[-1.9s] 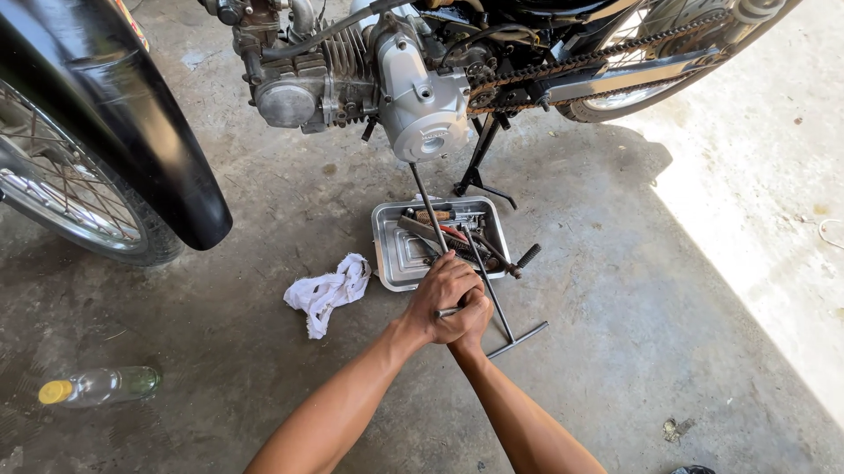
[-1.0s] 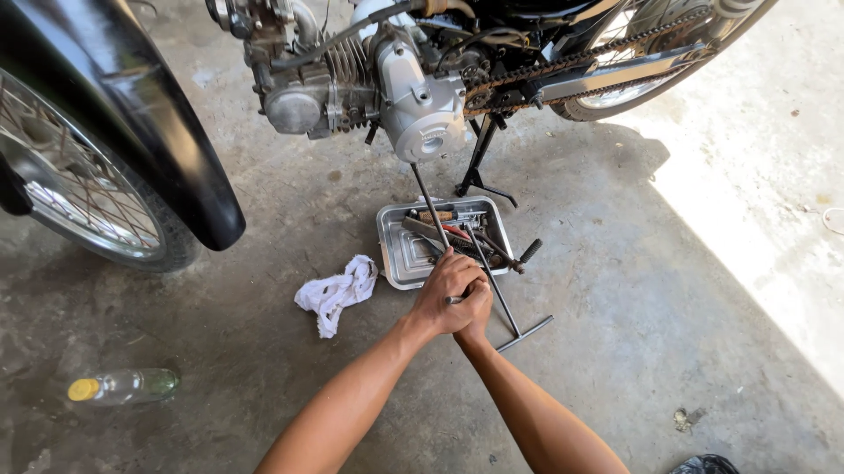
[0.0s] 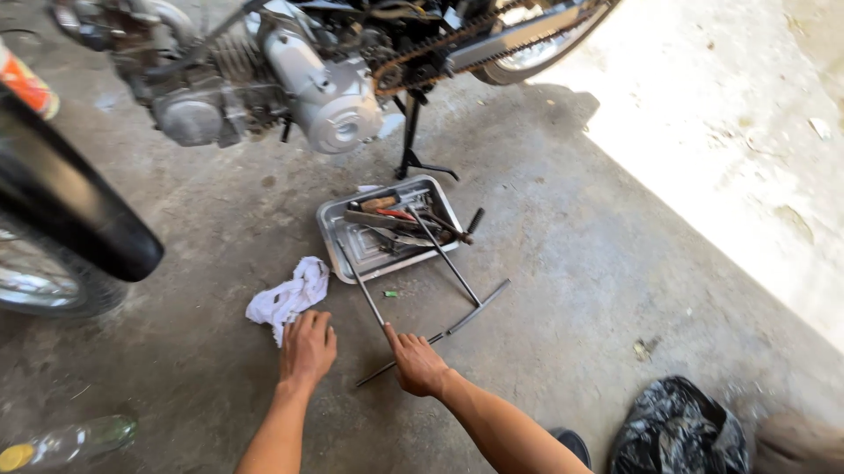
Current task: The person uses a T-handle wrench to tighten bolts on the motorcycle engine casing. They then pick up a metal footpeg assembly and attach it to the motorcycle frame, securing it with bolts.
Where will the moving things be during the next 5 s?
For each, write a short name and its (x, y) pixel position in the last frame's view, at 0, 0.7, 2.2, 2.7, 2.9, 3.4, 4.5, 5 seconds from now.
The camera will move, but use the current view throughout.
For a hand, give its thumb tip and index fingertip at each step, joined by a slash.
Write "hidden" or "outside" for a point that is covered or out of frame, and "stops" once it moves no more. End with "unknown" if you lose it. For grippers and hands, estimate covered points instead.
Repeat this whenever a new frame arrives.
steel T-handle wrench: (373, 308) (386, 300) (395, 342) stops
steel T-handle wrench: (448, 262) (448, 257) (404, 136) (404, 137) (407, 134) (418, 136) stops
left hand: (331, 330)/(329, 318) (449, 329)/(442, 335) (404, 138)/(420, 137) (402, 137)/(421, 137) (404, 138)/(423, 138) (478, 214)/(484, 180) (468, 192)/(481, 197) (468, 192)/(483, 197)
right hand: (397, 366)/(387, 325) (468, 293)/(474, 281) (427, 197)/(423, 160) (439, 217)/(426, 160) (432, 199)/(429, 155) (436, 205)/(433, 167) (427, 207)/(429, 182) (426, 205)/(430, 185)

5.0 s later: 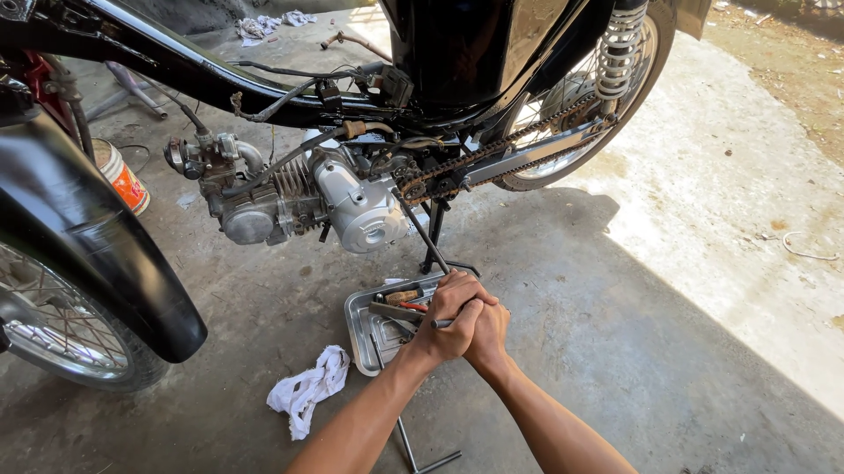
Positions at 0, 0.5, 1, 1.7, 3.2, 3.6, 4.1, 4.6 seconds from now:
steel T-handle wrench: (406, 444) (406, 444) (406, 444) (391, 404) (410, 424) stops
steel T-handle wrench: (431, 248) (431, 249) (441, 272) (431, 389) (427, 411) stops
left hand: (478, 302)/(492, 307) (476, 303)/(492, 308) (474, 381)/(456, 301) (411, 448)/(405, 457) (392, 385)/(392, 385) (305, 436)/(302, 428) outside outside
right hand: (441, 309)/(446, 289) (439, 307)/(445, 294) (459, 323)/(466, 324) (453, 436)/(460, 442) (408, 362)/(406, 363) (327, 395)/(331, 397) outside outside

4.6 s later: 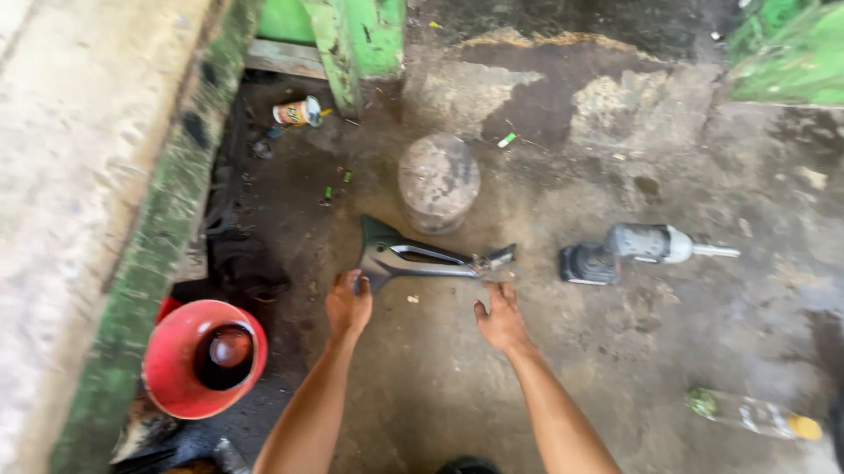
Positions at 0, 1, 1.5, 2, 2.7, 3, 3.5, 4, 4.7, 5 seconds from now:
gray metal footpeg assembly: (422, 261) (439, 273) (539, 344) outside outside outside outside outside outside outside
left hand: (362, 278)/(359, 272) (399, 246)/(387, 267) (514, 294)/(491, 311) outside outside outside outside outside outside outside
right hand: (478, 304)/(483, 285) (488, 312)/(498, 288) (578, 413)/(603, 395) outside outside outside outside outside outside outside

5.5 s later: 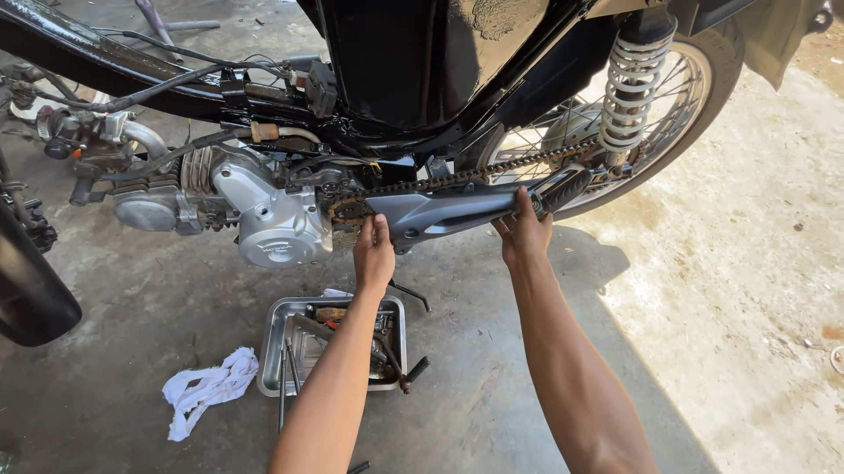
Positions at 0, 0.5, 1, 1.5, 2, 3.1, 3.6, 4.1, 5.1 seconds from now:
left hand: (378, 220)/(385, 219) (377, 213)/(387, 212) (390, 209)/(386, 234) (387, 214)/(399, 237) (386, 210)/(394, 233) (388, 221)/(398, 239) (386, 210)/(391, 225) (390, 215)/(397, 241) (395, 207)/(387, 236)

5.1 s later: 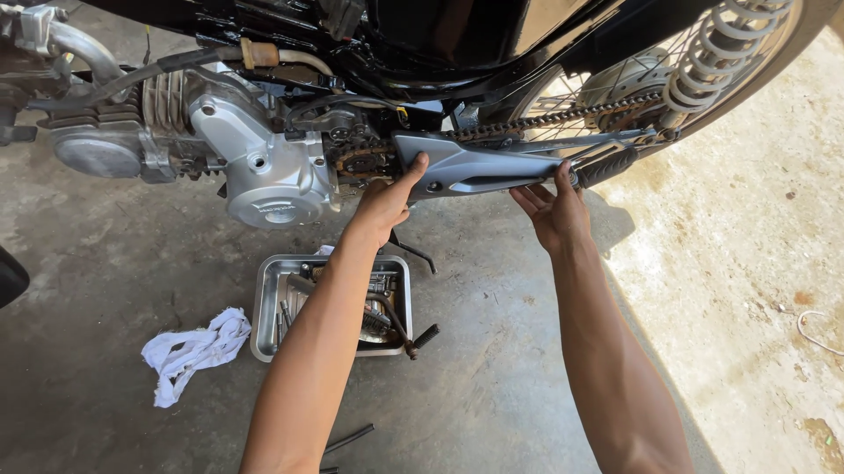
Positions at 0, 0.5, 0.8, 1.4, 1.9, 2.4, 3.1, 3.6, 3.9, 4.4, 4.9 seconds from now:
gray metal footpeg assembly: (481, 169) (473, 167) (475, 173) (467, 185) (458, 187) (455, 185) (453, 185) (455, 186) (459, 196) stops
left hand: (426, 162)/(407, 192) (420, 128)/(413, 173) (425, 140)/(413, 181) (407, 186)/(401, 173) (399, 206)/(391, 171) (408, 232)/(385, 183) (407, 228)/(385, 180) (403, 231)/(383, 186) (393, 267)/(388, 260) (277, 325)/(283, 327) (258, 341)/(258, 342)
right hand: (569, 158)/(569, 175) (564, 160)/(559, 172) (551, 176)/(540, 186) (526, 205)/(506, 213) (513, 217)/(493, 227) (515, 215)/(495, 227) (513, 219)/(492, 241) (527, 224)/(491, 251) (467, 256)/(466, 268) (439, 318)/(450, 317) (415, 348)/(436, 332)

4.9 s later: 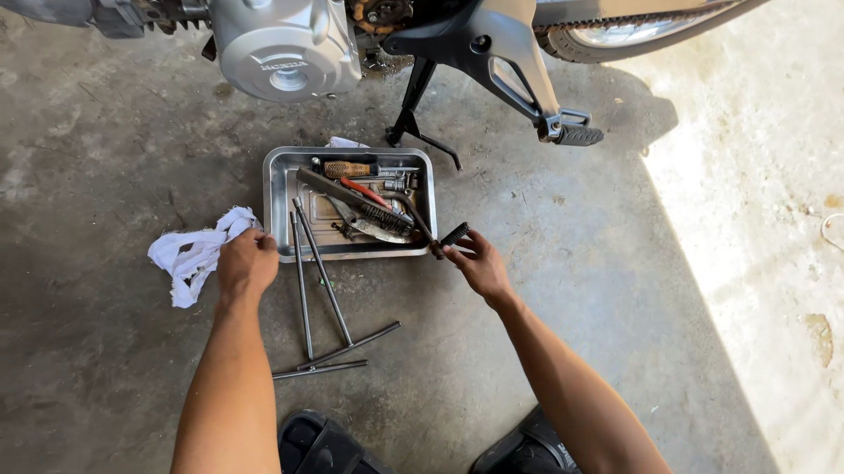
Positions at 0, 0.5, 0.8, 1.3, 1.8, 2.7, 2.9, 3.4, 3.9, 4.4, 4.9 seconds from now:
gear shift lever with rubber tip: (430, 240) (386, 241) (380, 243) (365, 249) (334, 240) (339, 228) (343, 231) (344, 229) (346, 228) (349, 231) (337, 192)
wooden wire brush: (352, 199) (352, 199) (352, 199) (312, 199) (302, 204) (299, 190) stops
small metal nut: hidden hidden hidden hidden hidden hidden hidden hidden (433, 187) (463, 205) (472, 209)
left hand: (269, 242)/(268, 243) (289, 221)/(282, 220) (308, 222)/(302, 224) (326, 216)/(322, 223) (346, 239)/(327, 246) (348, 242)/(340, 246) (354, 262)/(343, 247) (358, 265)/(341, 252) (359, 266)/(344, 254) (347, 221)/(340, 227) (393, 194)/(396, 189)
right hand: (442, 246)/(462, 230) (374, 276)/(380, 269) (370, 279)/(377, 271) (358, 297)/(366, 284) (323, 289)/(329, 272) (423, 210)/(424, 208) (410, 205)/(411, 203) (404, 211)/(409, 206) (435, 183)/(432, 185) (469, 197)/(452, 202) (481, 201)/(462, 206)

